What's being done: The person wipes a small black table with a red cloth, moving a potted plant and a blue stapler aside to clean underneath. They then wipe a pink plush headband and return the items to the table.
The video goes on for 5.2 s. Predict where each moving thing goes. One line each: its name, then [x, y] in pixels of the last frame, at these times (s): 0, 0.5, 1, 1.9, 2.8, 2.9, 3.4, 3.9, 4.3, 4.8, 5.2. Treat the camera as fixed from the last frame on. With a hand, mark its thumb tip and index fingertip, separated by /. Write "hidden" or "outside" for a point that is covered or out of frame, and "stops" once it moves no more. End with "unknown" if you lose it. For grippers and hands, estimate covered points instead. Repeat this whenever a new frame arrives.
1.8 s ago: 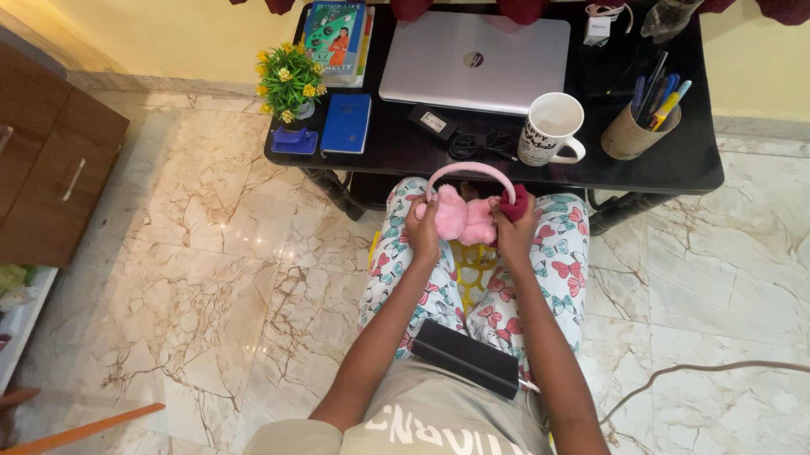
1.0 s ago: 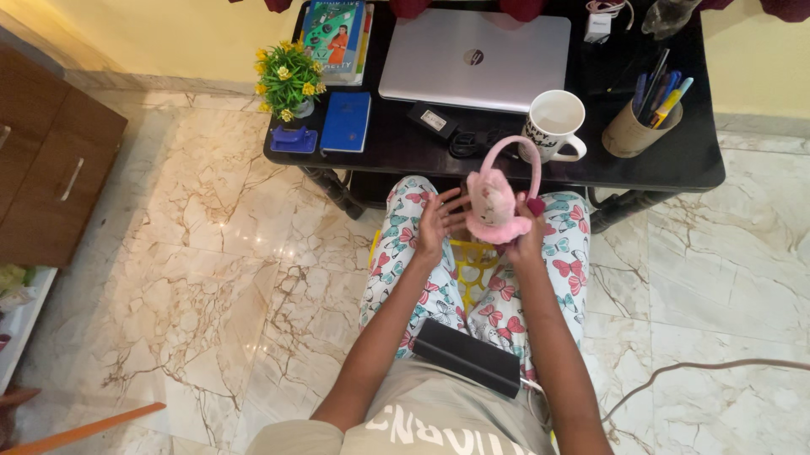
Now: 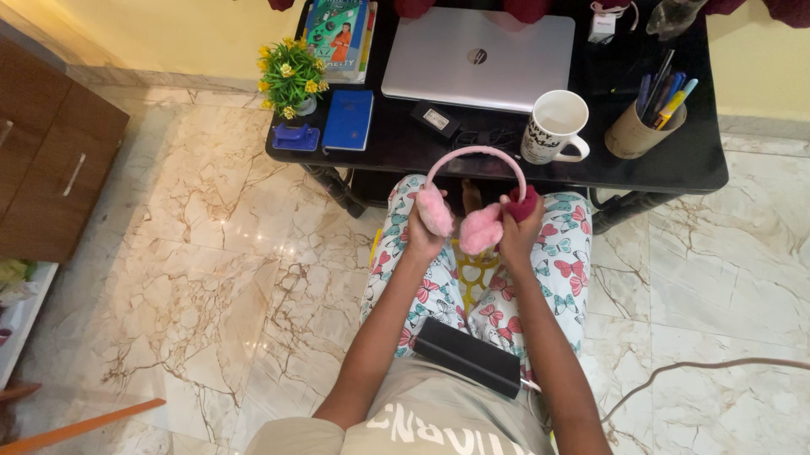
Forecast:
pink plush earmuff headband: [471, 215] [468, 222] [471, 234] [467, 238] [459, 232] [459, 232] [456, 223] [456, 222] [432, 184] [455, 202] [458, 216]
red cloth: [521, 205] [522, 204] [508, 209] [502, 209] [508, 208] [508, 208] [517, 213] [527, 211] [514, 211] [520, 188] [503, 190]
left hand: [418, 192]/[442, 192] [432, 194]/[443, 200] [468, 212]/[468, 216] [465, 207]/[469, 210] [438, 202]/[444, 209] [435, 202]/[442, 207] [416, 198]/[428, 204] [417, 198]/[427, 205] [385, 178]/[411, 184] [427, 185]/[438, 194] [444, 194]/[460, 187]
right hand: [503, 199]/[520, 191] [502, 200]/[530, 190] [498, 204]/[512, 194] [478, 219]/[478, 199] [502, 202]/[511, 187] [500, 202]/[510, 189] [533, 204]/[532, 196] [546, 207]/[556, 193] [531, 211]/[546, 191] [524, 209]/[548, 183] [513, 201]/[518, 183]

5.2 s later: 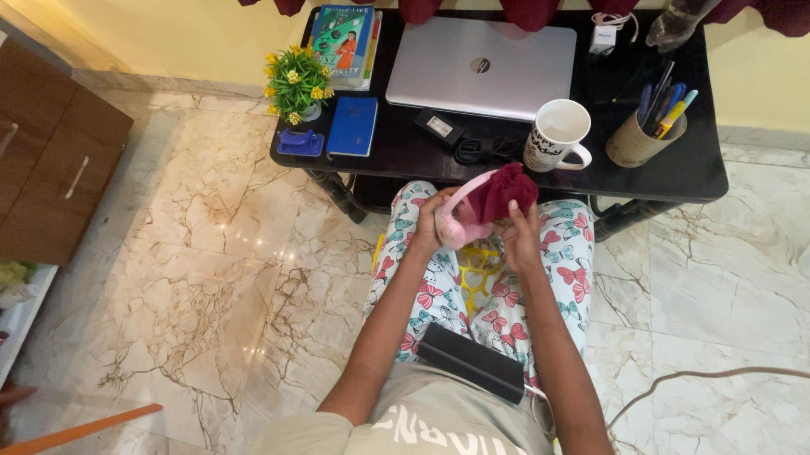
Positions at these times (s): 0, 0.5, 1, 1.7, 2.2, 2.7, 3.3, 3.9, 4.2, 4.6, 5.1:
pink plush earmuff headband: [458, 220] [422, 176] [418, 168] [414, 173] stops
red cloth: [502, 193] [493, 192] [491, 194] [493, 193] [478, 196] [483, 205] [496, 197] [494, 201] [478, 213] [473, 203] [491, 197]
left hand: [444, 198]/[460, 191] [386, 175]/[401, 174] [415, 167]/[383, 167] [466, 199]/[472, 202] [466, 199]/[460, 182] [463, 197]/[468, 191] [478, 206]/[485, 207] [476, 206]/[485, 202] [472, 205]/[475, 192] [470, 204]/[469, 182] [479, 212]/[484, 194]
right hand: [512, 204]/[517, 186] [510, 204]/[514, 190] [510, 206]/[512, 193] [515, 209]/[507, 204] [490, 227]/[486, 215] [488, 237]/[494, 205] [488, 216]/[502, 210] [483, 217]/[486, 211] [514, 211]/[509, 195] [500, 238]/[486, 221] [501, 221]/[506, 220]

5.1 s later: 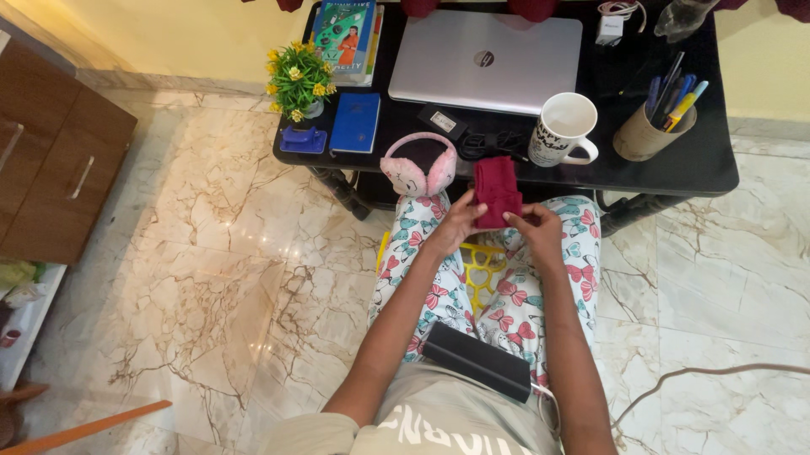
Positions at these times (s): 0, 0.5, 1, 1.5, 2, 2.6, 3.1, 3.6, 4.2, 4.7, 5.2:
pink plush earmuff headband: [418, 168] [418, 168] [418, 168] [418, 168] [425, 165] [469, 192] [460, 189] [446, 189] [452, 188] [465, 191] [463, 200]
red cloth: [496, 192] [502, 214] [499, 214] [511, 208] [511, 209] [499, 202] [468, 218] [484, 218] [461, 228] [480, 217] [493, 209]
left hand: [484, 208]/[490, 190] [486, 212]/[497, 204] [490, 213]/[481, 210] [485, 210]/[478, 191] [451, 188]/[434, 168] [479, 211]/[461, 183] [446, 189]/[459, 171] [427, 186]/[436, 160] [422, 178]/[446, 156] [451, 192]/[458, 185] [449, 189]/[449, 189]
right hand: [507, 216]/[512, 215] [517, 217]/[516, 201] [517, 229]/[506, 221] [511, 217]/[515, 211] [509, 212]/[509, 192] [506, 216]/[505, 183] [464, 230]/[458, 208] [488, 225]/[485, 204] [464, 241]/[452, 219] [486, 236]/[478, 207] [501, 228]/[496, 194]

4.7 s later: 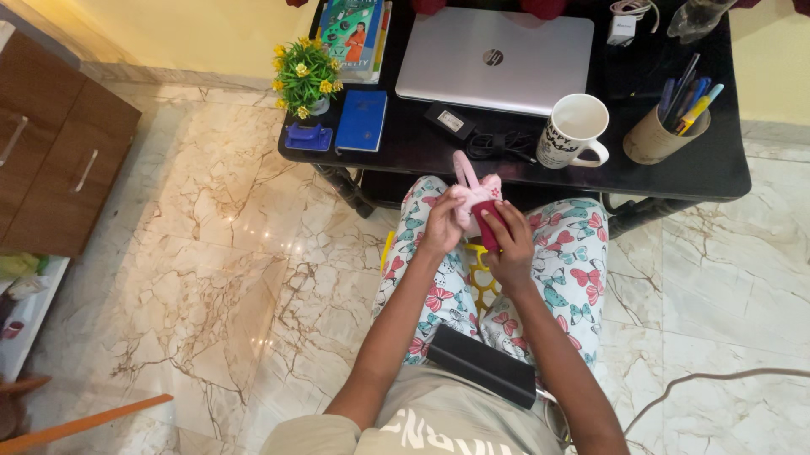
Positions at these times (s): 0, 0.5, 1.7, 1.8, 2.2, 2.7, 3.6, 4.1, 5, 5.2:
pink plush earmuff headband: [473, 195] [471, 204] [459, 195] [454, 192] [446, 194] [476, 215] [494, 190] [471, 202] [497, 182] [487, 195]
red cloth: [489, 222] [503, 214] [475, 223] [473, 225] [489, 220] [534, 209] [547, 216] [478, 240] [531, 216] [528, 221]
left hand: [459, 196]/[466, 188] [457, 192]/[456, 192] [433, 180]/[451, 167] [424, 180]/[439, 165] [409, 180]/[424, 166] [467, 206]/[477, 190] [487, 240]/[507, 235] [443, 192]/[469, 184] [509, 238]/[506, 231] [510, 248]/[503, 243]
right hand: [495, 242]/[487, 212] [510, 233]/[506, 199] [476, 239]/[466, 222] [471, 241]/[462, 227] [492, 228]/[488, 211] [528, 215]/[550, 199] [532, 222]/[548, 203] [469, 251]/[468, 235] [514, 221]/[527, 202] [505, 228]/[522, 210]

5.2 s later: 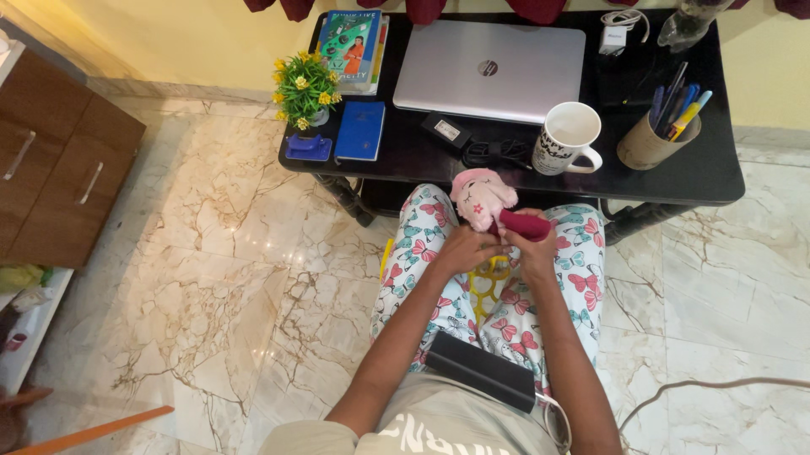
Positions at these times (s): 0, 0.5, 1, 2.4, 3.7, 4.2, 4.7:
pink plush earmuff headband: [483, 200] [474, 224] [477, 226] [489, 214] stops
red cloth: [524, 225] [524, 232] [548, 222] [539, 218] [516, 242] [521, 239] [509, 242]
left hand: [507, 252]/[500, 247] [454, 204]/[480, 205] [470, 225]/[484, 212] [467, 204]/[478, 197] [490, 221]/[472, 195] [486, 214]/[473, 196] [471, 203]/[477, 202]
right hand: [501, 232]/[518, 215] [515, 249]/[515, 228] [547, 224]/[554, 208] [539, 207]/[538, 201] [507, 226]/[505, 217] [508, 224]/[511, 222] [493, 231]/[494, 223]

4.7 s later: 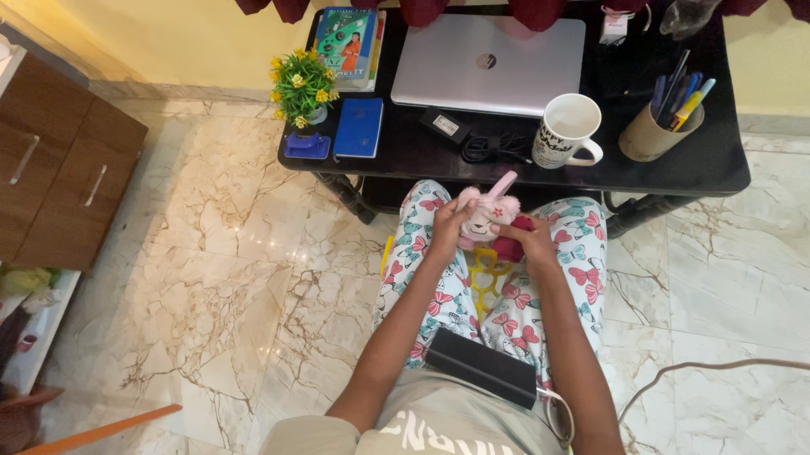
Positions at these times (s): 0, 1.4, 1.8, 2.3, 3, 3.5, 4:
pink plush earmuff headband: [489, 211] [488, 206] [492, 204] [505, 189] [472, 145] [383, 39] [335, 7]
red cloth: [513, 240] [517, 247] [526, 243] [512, 251] [493, 220] [480, 198] [472, 194]
left hand: [474, 202]/[480, 200] [439, 198]/[462, 192] [440, 194]/[456, 189] [454, 199]/[467, 199] [458, 188]/[463, 187] [393, 74]/[387, 79] [352, 19]/[342, 23]
right hand: [496, 229]/[498, 221] [518, 216]/[513, 213] [536, 210]/[524, 203] [512, 233]/[517, 220] [468, 197]/[470, 182] [464, 195]/[468, 179] [460, 192]/[461, 181]

